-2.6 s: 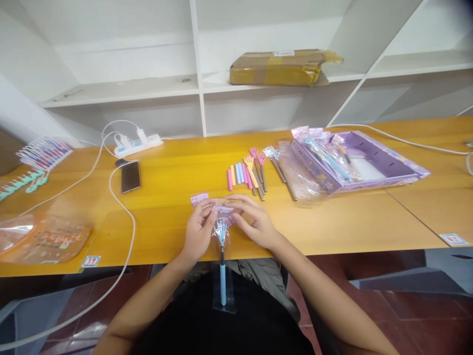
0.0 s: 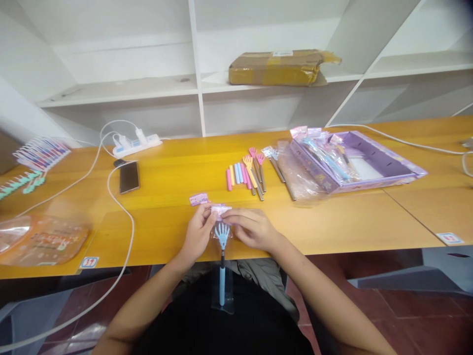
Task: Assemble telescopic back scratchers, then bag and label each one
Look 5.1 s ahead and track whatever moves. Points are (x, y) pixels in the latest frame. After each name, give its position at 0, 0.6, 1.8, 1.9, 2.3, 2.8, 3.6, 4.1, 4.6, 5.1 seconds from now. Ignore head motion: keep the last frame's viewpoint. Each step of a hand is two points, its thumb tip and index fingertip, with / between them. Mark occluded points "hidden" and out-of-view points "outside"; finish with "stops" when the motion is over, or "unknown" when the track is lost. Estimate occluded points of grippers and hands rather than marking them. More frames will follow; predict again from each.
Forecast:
bagged blue back scratcher: (222, 256) (231, 259) (341, 155) (343, 152) (345, 154) (349, 158) stops
pink handle grip: (228, 179) (228, 179) (228, 179) (228, 179) (228, 179) (230, 174) (213, 212) (218, 224) (220, 227) (221, 230)
telescopic rod with pink claw: (262, 172) (262, 172) (262, 172) (262, 172) (262, 172) (262, 172) (269, 163) (265, 213) (261, 220) (263, 222)
left hand: (218, 211)/(219, 208) (237, 232)/(228, 218) (226, 221)/(222, 219) (227, 222)/(223, 220) (228, 198)/(232, 201) (227, 179)/(225, 172) (211, 214)/(214, 215) (217, 227)/(219, 229) (218, 230)/(221, 234) (219, 233)/(222, 233)
right hand: (238, 225)/(221, 223) (241, 216)/(230, 217) (342, 162)/(335, 157) (341, 164)/(334, 159) (337, 139)/(329, 132) (265, 169)/(270, 172) (264, 160)/(272, 165) (267, 202)/(263, 212) (263, 207)/(258, 219) (262, 211)/(257, 222)

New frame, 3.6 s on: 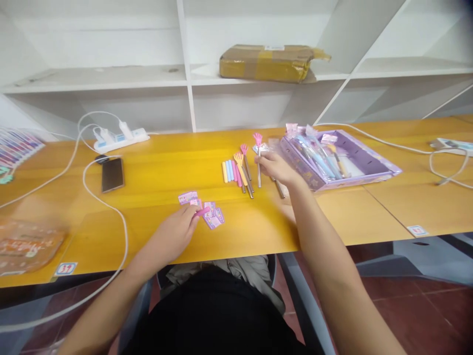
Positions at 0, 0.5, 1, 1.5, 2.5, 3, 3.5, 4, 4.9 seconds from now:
pink handle grip: (201, 212) (207, 225) (208, 227) (210, 230) (209, 226) (209, 228) (209, 230) (206, 231) (142, 227)
telescopic rod with pink claw: (259, 162) (253, 214) (249, 220) (251, 222) (250, 219) (243, 223) (232, 227) (229, 227) (252, 220)
left hand: (199, 214)/(203, 215) (205, 227)/(208, 229) (207, 230)/(210, 233) (208, 233)/(211, 233) (206, 230)/(211, 224) (207, 232)/(211, 225) (207, 234)/(210, 230) (207, 235)/(212, 232) (139, 229)/(140, 232)
right hand: (254, 158)/(261, 164) (255, 202)/(252, 211) (251, 206)/(247, 218) (251, 210)/(246, 221) (286, 193)/(276, 205) (263, 202)/(260, 216) (246, 208)/(246, 220) (241, 211)/(238, 219) (338, 216)/(322, 211)

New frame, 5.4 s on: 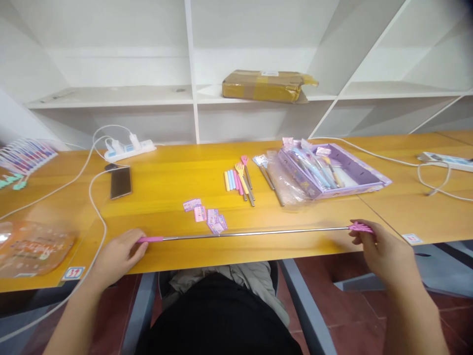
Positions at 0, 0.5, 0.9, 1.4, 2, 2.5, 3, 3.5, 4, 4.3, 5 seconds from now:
pink handle grip: (150, 240) (157, 232) (205, 232) (205, 232) (178, 227) (144, 240) (169, 236) (199, 231) (204, 231) (204, 231) (141, 241)
telescopic rod with pink claw: (262, 232) (259, 216) (231, 224) (231, 226) (238, 216) (250, 225) (260, 217) (232, 217) (229, 226) (231, 227) (270, 234)
left hand: (148, 242)/(144, 247) (155, 237)/(157, 238) (195, 238)/(197, 241) (195, 238)/(194, 243) (165, 229)/(166, 237) (133, 240)/(139, 242) unknown
right hand: (360, 233)/(353, 225) (330, 217)/(329, 208) (246, 226)/(243, 225) (245, 225)/(245, 231) (288, 217)/(282, 209) (333, 218)/(326, 218) (342, 210)/(347, 209) (250, 222)/(247, 208) (244, 223)/(240, 219) (249, 225)/(251, 227) (381, 229)/(375, 219)

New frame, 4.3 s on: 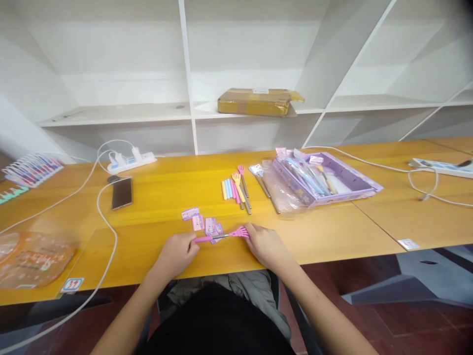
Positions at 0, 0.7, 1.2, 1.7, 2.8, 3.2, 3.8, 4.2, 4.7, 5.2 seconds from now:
pink handle grip: (202, 240) (140, 250) (156, 252) (163, 258) (202, 194) (202, 198) (202, 199) (200, 199) (197, 201) (224, 193)
telescopic rod with pink claw: (228, 235) (266, 241) (271, 241) (267, 240) (207, 174) (206, 175) (206, 176) (201, 180) (200, 181) (244, 170)
clear plastic sleeve bag: hidden hidden hidden hidden hidden (276, 183) (277, 181) (237, 175) (196, 197) (185, 196)
left hand: (192, 243)/(189, 250) (127, 243)/(125, 257) (145, 254)/(149, 258) (151, 260)/(152, 270) (206, 200)/(203, 206) (207, 203)/(203, 208) (206, 203)/(205, 202) (208, 210)/(212, 207) (208, 208)/(209, 211) (189, 193)/(192, 195)
right hand: (246, 233)/(248, 234) (375, 236)/(369, 225) (374, 236)/(370, 240) (349, 225)/(346, 220) (268, 178)/(266, 180) (273, 185)/(278, 183) (286, 178)/(285, 181) (228, 186)/(232, 189) (214, 192)/(212, 191) (233, 178)/(229, 184)

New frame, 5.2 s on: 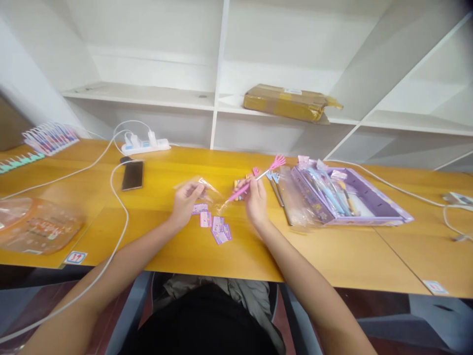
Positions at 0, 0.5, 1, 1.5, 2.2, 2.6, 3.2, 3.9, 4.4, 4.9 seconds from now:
pink handle grip: (239, 192) hidden hidden hidden (212, 188) (207, 195) (202, 191) (210, 198) (214, 202) (217, 215)
telescopic rod with pink claw: (266, 172) (214, 191) (214, 193) (209, 193) (183, 177) (182, 181) (178, 177) (190, 175) (192, 176) (214, 181)
clear plastic sleeve bag: (198, 189) (169, 178) (183, 181) (201, 187) (174, 174) (185, 182) (186, 181) (191, 177) (193, 177) (214, 190)
left hand: (203, 186)/(204, 189) (174, 171)/(175, 176) (187, 174)/(186, 177) (208, 190)/(206, 189) (184, 171)/(184, 174) (209, 191)/(208, 194) (206, 186)/(204, 191) (222, 213)/(218, 206) (222, 211)/(222, 206) (221, 227)/(221, 221)
right hand: (253, 179)/(246, 184) (223, 200)/(221, 204) (223, 201)/(220, 206) (221, 202)/(218, 198) (226, 195)/(226, 192) (219, 202)/(225, 197) (222, 203)/(220, 202) (218, 204)/(219, 199) (218, 201)/(224, 210) (227, 194)/(224, 201)

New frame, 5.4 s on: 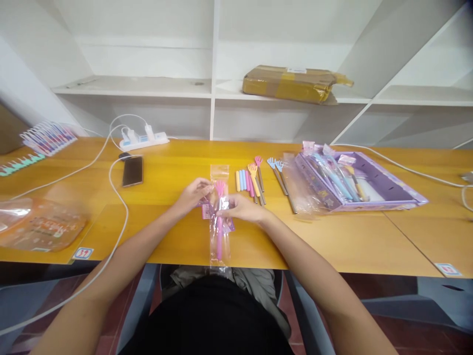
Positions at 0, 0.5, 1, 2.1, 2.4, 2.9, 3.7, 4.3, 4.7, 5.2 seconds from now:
pink handle grip: (220, 244) (212, 263) (205, 282) (205, 289) stops
telescopic rod with pink claw: (220, 202) (209, 220) (209, 234) (211, 243) (214, 240) (214, 237) (214, 237) (213, 242) stops
clear plastic sleeve bag: (220, 221) (211, 241) (207, 256) stops
purple label card: hidden (225, 223) (225, 212) (213, 206) (219, 191) (220, 189) (219, 195) (217, 200) (215, 204) (213, 204)
left hand: (213, 189)/(211, 187) (211, 185)/(208, 181) (215, 188)/(211, 191) (209, 183)/(214, 197) (219, 195)/(219, 195) (220, 203)/(217, 192) (221, 202)/(216, 191) (214, 190)/(215, 190) (214, 191)/(213, 189) (212, 189)/(211, 187)
right hand: (216, 216)/(216, 213) (218, 211)/(218, 207) (224, 223)/(222, 207) (217, 206)/(220, 205) (221, 194)/(226, 193) (223, 190)/(225, 186) (224, 195)/(217, 191) (222, 199)/(216, 195) (221, 201)/(216, 202) (221, 202)/(218, 204)

